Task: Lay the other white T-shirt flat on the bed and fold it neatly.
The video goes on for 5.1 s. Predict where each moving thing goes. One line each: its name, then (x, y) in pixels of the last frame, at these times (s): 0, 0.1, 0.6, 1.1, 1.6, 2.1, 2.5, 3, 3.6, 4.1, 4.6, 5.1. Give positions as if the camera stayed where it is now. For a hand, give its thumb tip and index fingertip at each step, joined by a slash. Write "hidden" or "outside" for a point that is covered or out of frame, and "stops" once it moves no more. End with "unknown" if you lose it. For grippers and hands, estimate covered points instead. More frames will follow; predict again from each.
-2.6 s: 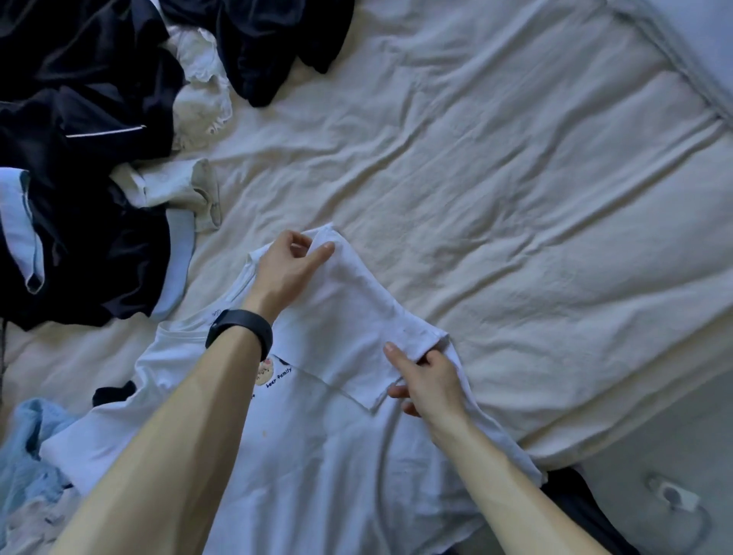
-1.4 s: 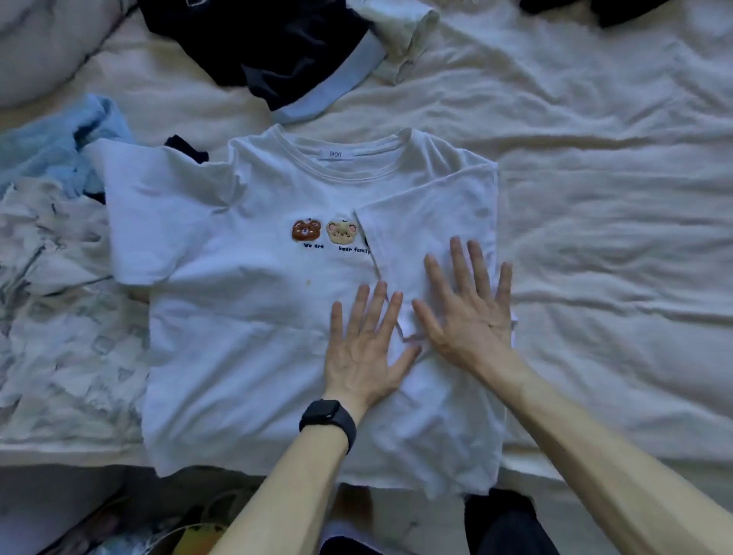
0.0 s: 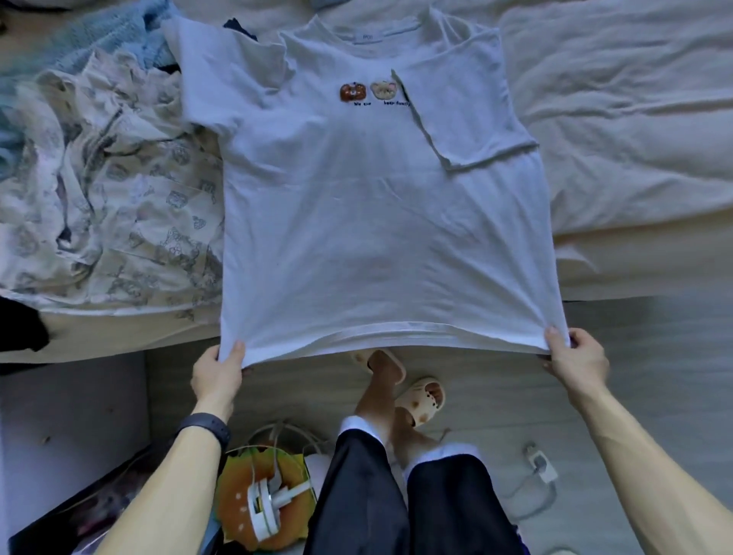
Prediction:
white T-shirt with bear print: (380, 195) (382, 197) (372, 186) (364, 186) (313, 144) (277, 142) (284, 143) (262, 87) (345, 147) (334, 137) (343, 127) (370, 154)
left hand: (238, 340)/(240, 351) (241, 348)/(237, 355) (343, 217)/(326, 178) (333, 209)/(323, 182) (172, 81)/(193, 124) (145, 70)/(136, 80) (150, 100)/(151, 107) (202, 83)/(213, 62) (254, 138)/(242, 138) (223, 133)/(225, 153) (245, 71)/(229, 65) (276, 57)/(263, 54)
right hand: (548, 329)/(548, 346) (539, 330)/(539, 343) (390, 200)/(408, 172) (369, 175)/(390, 141) (234, 58)/(246, 41) (182, 12)/(178, 5) (171, 26)/(173, 27) outside (262, 55)/(277, 55) (242, 45)/(240, 42) (321, 28)/(321, 20) (438, 26)/(444, 29)

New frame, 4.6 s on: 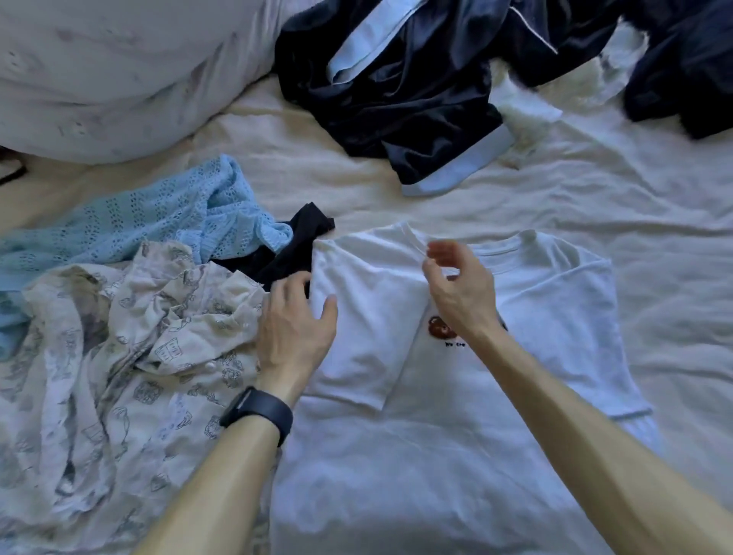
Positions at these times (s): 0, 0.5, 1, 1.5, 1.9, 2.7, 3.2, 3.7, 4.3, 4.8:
white T-shirt with bear print: (452, 406) (462, 397) (474, 395) (463, 413) (456, 401) outside outside outside (496, 485) (481, 438)
left hand: (330, 298)/(308, 280) (358, 253)/(344, 252) (376, 267)/(363, 232) (385, 490)/(371, 440) outside/(279, 554) outside outside outside (282, 387)/(288, 411) (308, 355)/(296, 352)
right hand: (429, 262)/(428, 248) (549, 246)/(550, 243) (568, 263)/(589, 246) (564, 441)/(600, 414) outside outside outside outside (715, 404)/(715, 422) (636, 358)/(642, 353)

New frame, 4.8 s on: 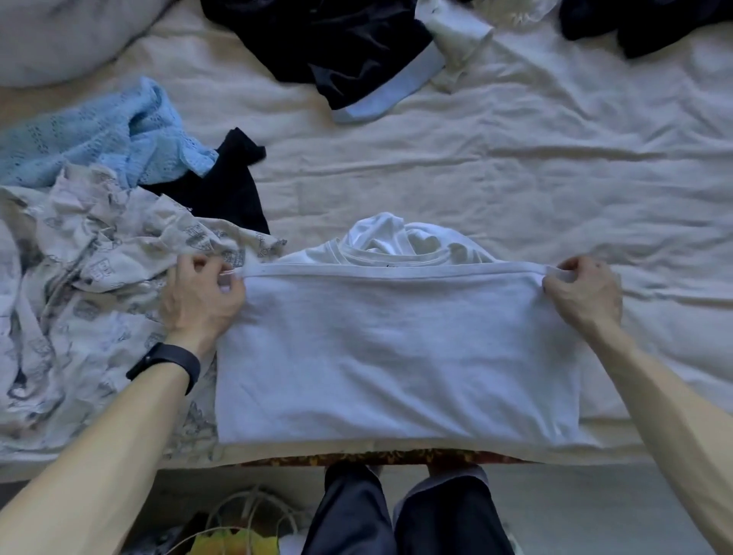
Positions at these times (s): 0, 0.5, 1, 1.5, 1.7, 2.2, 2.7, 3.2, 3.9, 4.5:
white T-shirt with bear print: (399, 349) (399, 339) (396, 334) (391, 332) (391, 331) (399, 333) (402, 335) (455, 351) (426, 347) (352, 352)
left hand: (235, 275)/(226, 274) (210, 251)/(203, 252) (360, 337)/(346, 293) (329, 397)/(319, 354) (320, 400)/(302, 362) (495, 406)/(487, 368) (543, 456)/(562, 408) (587, 423)/(583, 418) (559, 423)/(567, 426) (401, 431)/(407, 436)
right hand: (549, 277)/(559, 273) (569, 257)/(569, 257) (432, 318)/(446, 284) (430, 358)/(445, 316) (502, 399)/(527, 361) (593, 420)/(591, 433) (606, 402)/(606, 406) (621, 350)/(607, 360) (559, 308)/(559, 295) (477, 284)/(475, 254)

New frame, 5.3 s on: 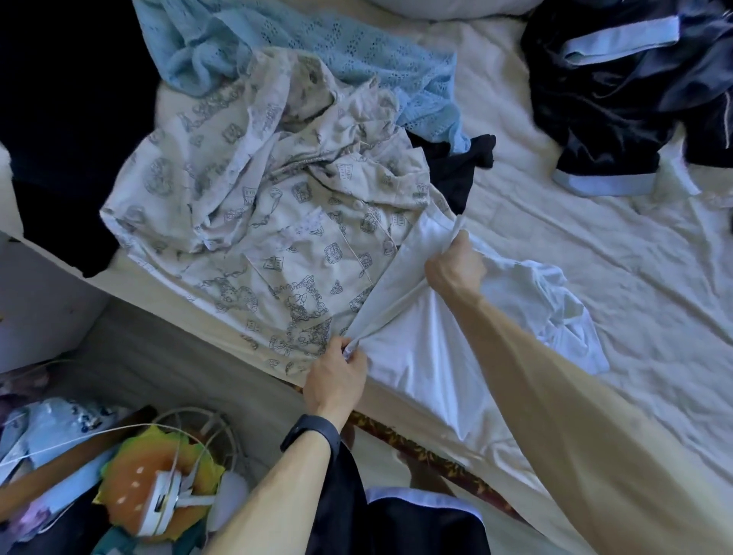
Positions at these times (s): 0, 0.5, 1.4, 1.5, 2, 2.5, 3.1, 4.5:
white T-shirt with bear print: (429, 338) (418, 332) (441, 322) (448, 324) (435, 362) (428, 351) (426, 349) (426, 406)
left hand: (358, 344)/(354, 344) (344, 341)/(338, 346) (361, 349)/(354, 354) (359, 352)/(353, 360) (368, 389)/(362, 349) (426, 303)/(438, 269) (351, 378)/(338, 371) (386, 359)/(369, 367)
right hand: (446, 260)/(456, 244) (409, 240)/(423, 231) (457, 402)/(457, 416) (475, 409)/(474, 428) (470, 431)/(494, 421) (487, 317)/(518, 297) (452, 428)/(447, 430) (510, 429)/(495, 440)

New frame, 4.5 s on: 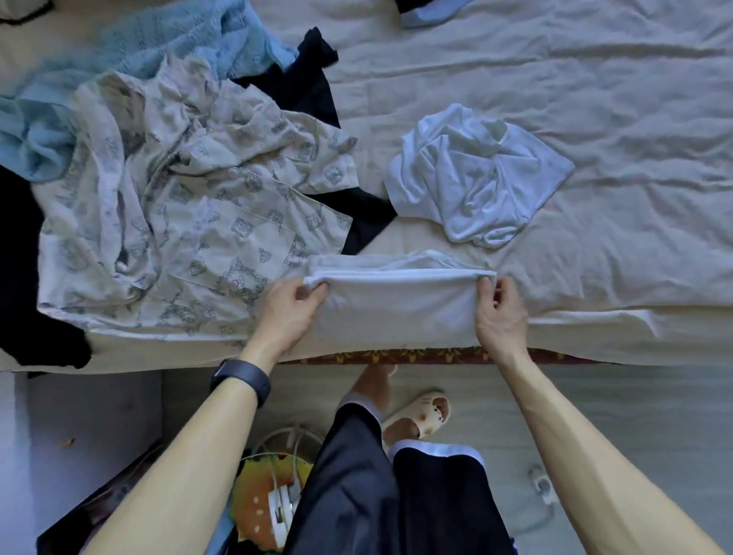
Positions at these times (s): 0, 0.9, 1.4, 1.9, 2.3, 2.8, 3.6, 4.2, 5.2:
white T-shirt with bear print: (395, 303) (399, 293) (392, 293) (418, 281) outside hidden hidden outside outside
left hand: (326, 283)/(318, 300) (326, 250)/(318, 259) (341, 281)/(322, 285) (353, 244)/(319, 235) unknown
right hand: (486, 278)/(482, 296) (466, 302)/(464, 323) (455, 278)/(455, 296) (515, 266)/(513, 289) unknown

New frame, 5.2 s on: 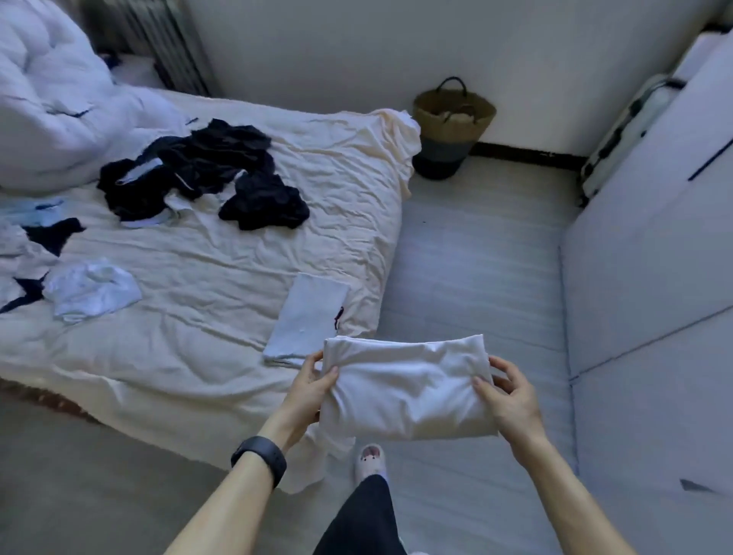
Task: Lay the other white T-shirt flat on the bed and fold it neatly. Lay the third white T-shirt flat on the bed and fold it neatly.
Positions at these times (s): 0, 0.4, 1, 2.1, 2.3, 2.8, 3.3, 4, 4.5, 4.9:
white T-shirt with bear print: (407, 389) (360, 345) (313, 321) (319, 332) (324, 333) (317, 333) (317, 333) hidden hidden hidden
left hand: (339, 366)/(332, 353) (295, 354)/(284, 349) (276, 344)/(267, 347) (309, 322)/(285, 322) (314, 327)/(286, 326) (288, 339)/(270, 335) (110, 445)/(76, 426) outside outside outside
right hand: (473, 382)/(480, 360) (391, 300)/(383, 286) (312, 266)/(302, 262) (302, 307)/(290, 299) (306, 309)/(292, 300) (304, 293)/(293, 292) (194, 342)/(171, 331) outside outside outside

